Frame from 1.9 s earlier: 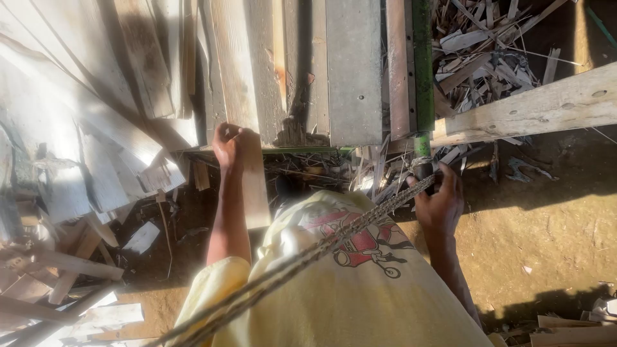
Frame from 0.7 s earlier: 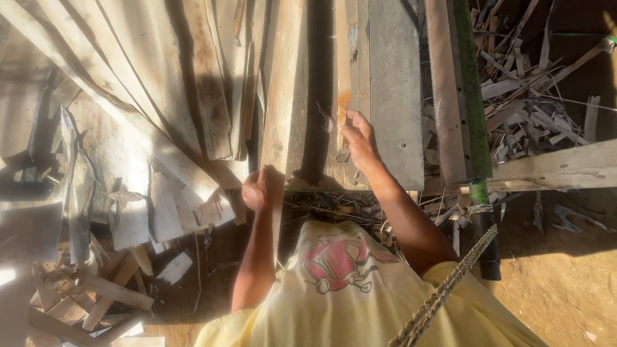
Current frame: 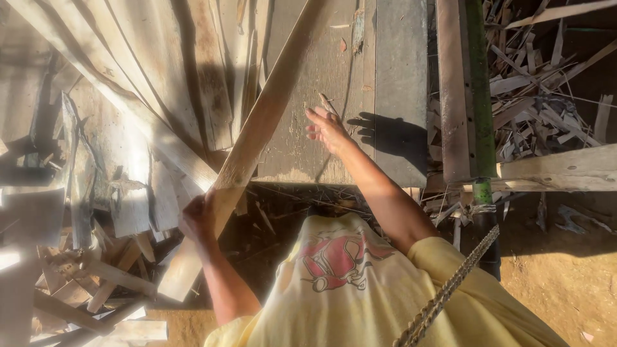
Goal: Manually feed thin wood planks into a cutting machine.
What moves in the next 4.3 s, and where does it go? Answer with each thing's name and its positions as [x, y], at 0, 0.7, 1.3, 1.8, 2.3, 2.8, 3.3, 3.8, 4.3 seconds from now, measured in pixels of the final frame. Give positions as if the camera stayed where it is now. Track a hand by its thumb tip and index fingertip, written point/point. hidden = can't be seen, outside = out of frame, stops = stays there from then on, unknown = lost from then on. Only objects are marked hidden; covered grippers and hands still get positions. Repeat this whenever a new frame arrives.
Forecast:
long pale wood plank: [262, 120] [243, 153] [214, 125] [241, 107] [244, 99] [234, 101] [239, 105] [198, 99] [156, 74]
green cutter lever with black handle: [480, 135] [480, 135] [480, 135] [481, 157] [497, 167] [460, 168] [469, 158] stops
left hand: [212, 190]/[209, 198] [185, 176]/[185, 174] [224, 125]/[216, 124] [251, 114]/[228, 115] [242, 105]/[218, 105] [233, 111]/[217, 112] [194, 114]/[165, 115] [193, 124]/[182, 111] [160, 143]/[161, 142]
right hand: [308, 109]/[312, 107] [287, 90]/[290, 93] [305, 145]/[299, 140] [470, 252]/[467, 221] [463, 250]/[473, 228] [432, 231]/[446, 220] [469, 221]/[452, 210] [329, 210]/[336, 209] [208, 141]/[216, 130]

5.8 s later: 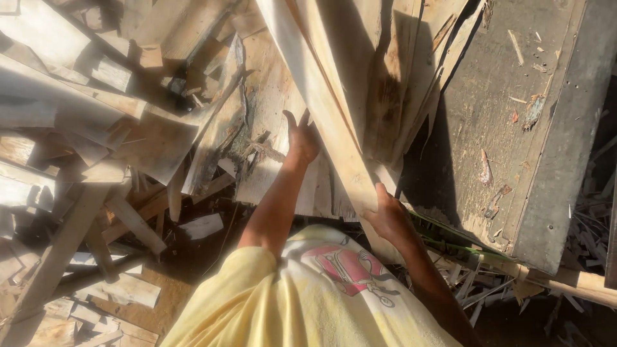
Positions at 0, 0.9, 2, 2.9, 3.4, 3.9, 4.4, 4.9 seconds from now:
long pale wood plank: [318, 92] [180, 115] outside hidden hidden hidden hidden hidden
wide bark-edged veneer sheet: [202, 63] [202, 63] [202, 63] [202, 63] [202, 63] [202, 63] [202, 63] [203, 77]
small ragged bark scraps: [255, 149] [255, 149] [255, 149] [255, 149] [255, 149] [220, 139] [238, 121] [250, 136]
left hand: [289, 109]/[315, 110] [152, 141]/[158, 131] [102, 237]/[104, 230] [254, 175]/[237, 155] [216, 148]/[198, 129] [211, 144]/[209, 140] [217, 132]/[217, 131] [221, 96]/[216, 89]
right hand: [362, 213]/[372, 190] [286, 220]/[289, 202] [222, 260]/[218, 242] [329, 210]/[336, 199] [304, 191]/[310, 171] [253, 146]/[246, 135] [260, 118]/[263, 119] [264, 155]/[258, 136]

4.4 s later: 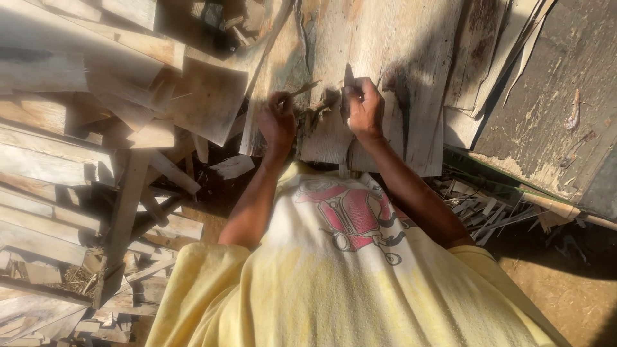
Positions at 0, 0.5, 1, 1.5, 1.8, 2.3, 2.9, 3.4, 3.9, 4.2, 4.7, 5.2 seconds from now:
wide bark-edged veneer sheet: [270, 43] [281, 25] [291, 11] outside outside outside outside outside outside outside outside [254, 34]
small ragged bark scraps: [333, 96] [334, 106] [355, 104] [379, 107] [375, 92] [361, 80] [436, 127] hidden hidden hidden hidden hidden
long dark bark strip: hidden hidden hidden hidden hidden outside outside outside outside outside [324, 20] [301, 42]
left hand: [289, 96]/[289, 96] [287, 46]/[283, 38] [303, 56]/[298, 45] [329, 36]/[322, 31] [322, 31]/[315, 14] [336, 100]/[338, 95] [348, 29]/outside [290, 15]/[282, 4] [285, 21]/[281, 18] [278, 105]/[265, 90] [276, 145]/[265, 141] [277, 135]/[276, 127]
right hand: [349, 87]/[350, 86] [337, 122]/[331, 100] [348, 121]/[353, 122] [364, 115]/[366, 117] [361, 106]/[361, 109] [324, 112]/[321, 106] [409, 129]/[401, 130] outside outside outside outside [298, 91]/[318, 91]

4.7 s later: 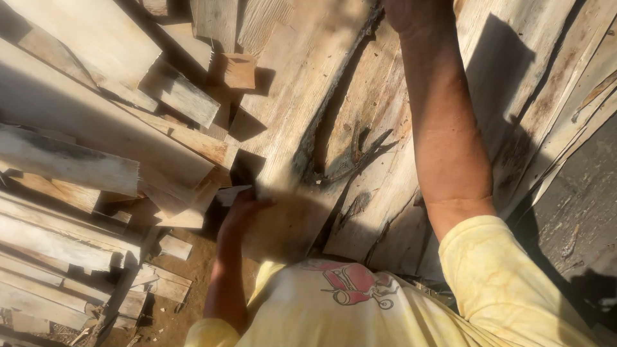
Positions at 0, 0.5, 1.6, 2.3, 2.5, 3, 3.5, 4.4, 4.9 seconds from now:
wide bark-edged veneer sheet: [304, 72] [262, 111] [252, 105] [255, 92] [267, 71] [282, 99] [259, 138] [401, 277] [319, 276]
long dark bark strip: [330, 96] [305, 118] [376, 58] [385, 113] [384, 126] [360, 159] [326, 170] [486, 281] [486, 331]
left hand: [275, 202]/[265, 195] [275, 199]/[276, 189] [261, 205]/[256, 188] [231, 208]/[216, 191] [229, 212]/[208, 194] [258, 137]/[223, 126] [224, 179]/[224, 170] [292, 346]/[291, 324] [214, 346]/[220, 331]
right hand: [406, 2]/[403, 5] [299, 162]/[318, 163] [433, 103]/[435, 102] [408, 160]/[412, 160] [411, 191]/[414, 185] [360, 163]/[373, 147] [319, 178]/[324, 160] [468, 332]/[474, 327] [461, 339]/[467, 341]

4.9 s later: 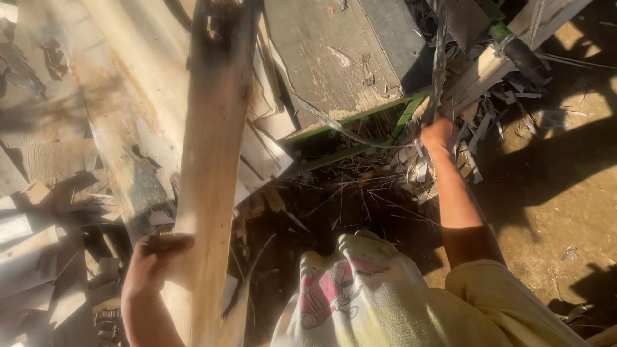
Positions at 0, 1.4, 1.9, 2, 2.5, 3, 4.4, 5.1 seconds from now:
green cutter lever with black handle: [487, 12] [487, 12] [487, 12] [487, 12] [487, 12] [487, 12] [573, 24] [553, 45]
wide bark-edged veneer sheet: [214, 130] [444, 36] [457, 18] [465, 8] [484, 5] outside outside [472, 14]
left hand: [185, 245]/[186, 236] outside [418, 60]/[415, 64] [431, 58]/[427, 61] [449, 60]/[448, 59] outside [417, 79]/[414, 58] [397, 106]/[386, 99]
right hand: [424, 120]/[431, 117] [480, 158]/[469, 149] [522, 141]/[506, 136] [518, 142]/[509, 135] [534, 140]/[530, 131] [475, 142]/[460, 143] [600, 98]/[600, 83] [558, 115]/[562, 106]

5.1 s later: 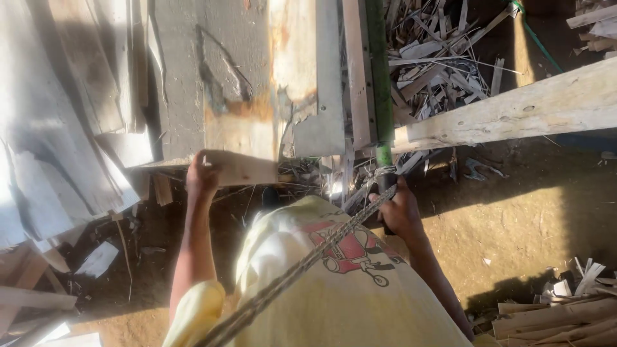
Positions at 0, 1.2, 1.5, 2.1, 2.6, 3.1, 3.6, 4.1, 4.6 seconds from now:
green cutter lever with black handle: [382, 101] [390, 99] [398, 98] stops
wide bark-edged veneer sheet: [292, 58] [272, 55] [262, 48] [280, 81] [272, 79] [262, 74] [263, 65] [273, 69] [313, 57]
forked veneer offcut: hidden hidden hidden hidden hidden [345, 172] [273, 158] [177, 137] [177, 137]
left hand: [222, 165]/[213, 153] [257, 39]/[262, 30] [229, 32]/[231, 20] [234, 88]/[235, 81] [289, 88]/[267, 65] [282, 90]/[259, 74] [251, 148]/[250, 142] [233, 123]/[220, 118] [303, 106]/[300, 102]
right hand: [371, 195]/[380, 181] [378, 190]/[384, 176] [385, 186]/[385, 175] [378, 185]/[373, 168] [336, 184]/[330, 177] [348, 211]/[346, 204] [289, 186]/[285, 182] [306, 174]/[305, 164] [340, 186]/[337, 181]

